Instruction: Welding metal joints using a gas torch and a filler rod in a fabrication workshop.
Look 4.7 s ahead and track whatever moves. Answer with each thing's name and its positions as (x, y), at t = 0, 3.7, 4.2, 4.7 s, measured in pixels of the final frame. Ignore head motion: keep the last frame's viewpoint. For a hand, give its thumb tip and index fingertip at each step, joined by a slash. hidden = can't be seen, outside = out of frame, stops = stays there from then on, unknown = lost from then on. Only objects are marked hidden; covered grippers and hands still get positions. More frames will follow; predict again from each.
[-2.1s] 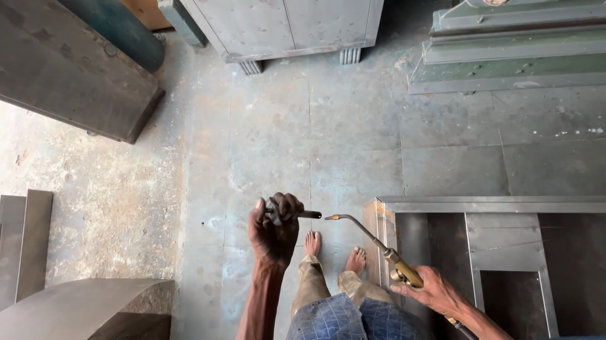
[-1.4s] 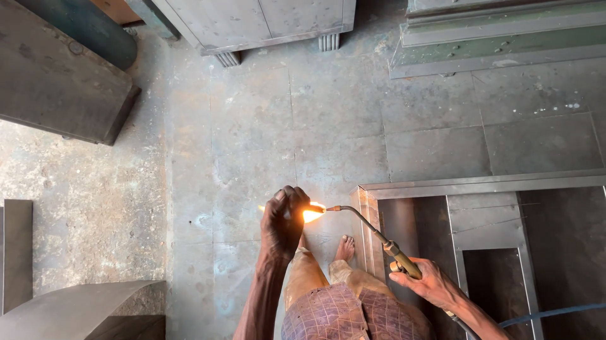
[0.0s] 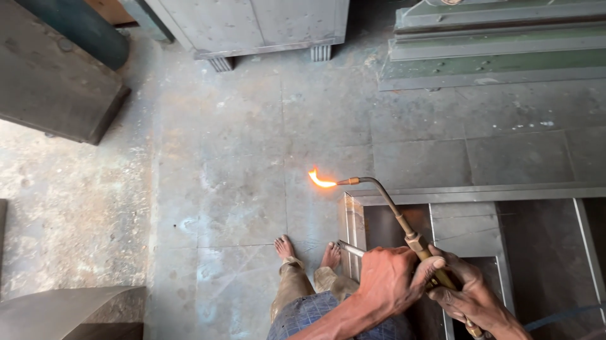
brass gas welding torch: (415, 242) outside (414, 308) (420, 266)
metal spark lighter: (354, 250) (467, 225) stops
left hand: (443, 263)/(417, 269) (417, 307)/(416, 303) (279, 235)/(281, 242) (315, 225)/(318, 227)
right hand: (433, 295)/(431, 248) outside (421, 325)/(410, 323) (415, 277)/(408, 273)

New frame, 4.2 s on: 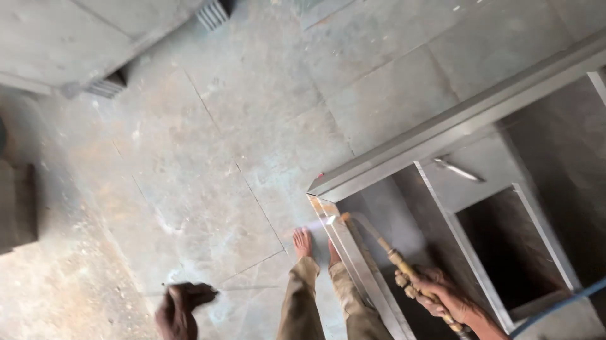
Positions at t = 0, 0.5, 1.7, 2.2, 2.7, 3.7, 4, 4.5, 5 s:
brass gas welding torch: (396, 257) (387, 204) (396, 220) (384, 210) (380, 208) (400, 206) (404, 219) (386, 208) (386, 209)
thin filler rod: (216, 290) hidden (194, 154) (238, 165) (249, 164) (233, 155) (262, 156) stops
left hand: (180, 280)/(196, 280) (239, 229)/(246, 226) (221, 150)/(228, 146) (247, 160)/(249, 158) (260, 163)/(257, 164) (243, 156)/(236, 157) (276, 158)/(270, 157) stops
right hand: (406, 277)/(397, 274) (383, 222)/(378, 217) (396, 240)/(391, 239) (383, 231)/(381, 229) (379, 227)/(376, 226) (394, 222)/(394, 221) (402, 234)/(402, 233) (387, 228)/(387, 222) (386, 228)/(386, 223)

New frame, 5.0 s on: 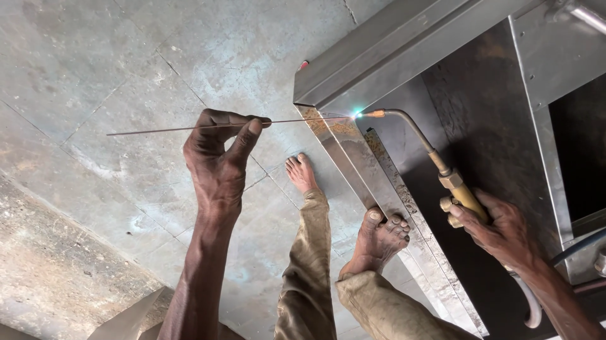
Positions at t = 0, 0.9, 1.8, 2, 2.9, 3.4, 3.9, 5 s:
thin filler rod: (227, 126) (225, 119) (225, 117) (224, 117) (222, 115) stops
left hand: (260, 124)/(246, 124) (249, 120)/(238, 120) (252, 120)/(238, 121) (252, 119)/(238, 119) (249, 117)/(234, 116) (249, 117)/(235, 116) (251, 117)/(236, 117) (248, 113)/(244, 108)

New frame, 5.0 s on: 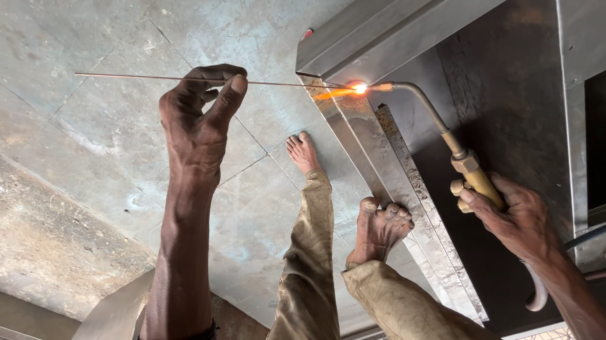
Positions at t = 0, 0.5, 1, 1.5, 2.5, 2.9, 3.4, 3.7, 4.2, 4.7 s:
thin filler rod: (215, 80) (215, 80) (219, 82) (193, 75) (197, 68) (210, 73) (202, 70) (209, 73) (213, 72) (214, 72)
left hand: (245, 82)/(241, 78) (245, 85)/(236, 80) (246, 85)/(234, 78) (258, 86)/(244, 84) (250, 78)/(235, 73) stops

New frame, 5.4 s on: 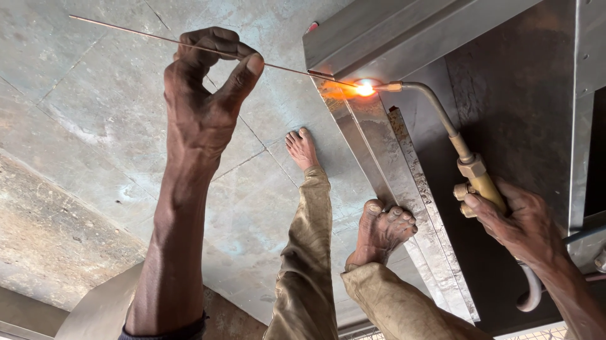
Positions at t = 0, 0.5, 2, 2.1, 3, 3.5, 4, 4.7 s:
thin filler rod: (215, 51) (225, 61) (232, 58) (235, 60) (217, 71) stops
left hand: (266, 68)/(251, 64) (266, 74)/(252, 68) (261, 63)/(249, 64) (259, 66)/(250, 70) (276, 85)/(263, 81) stops

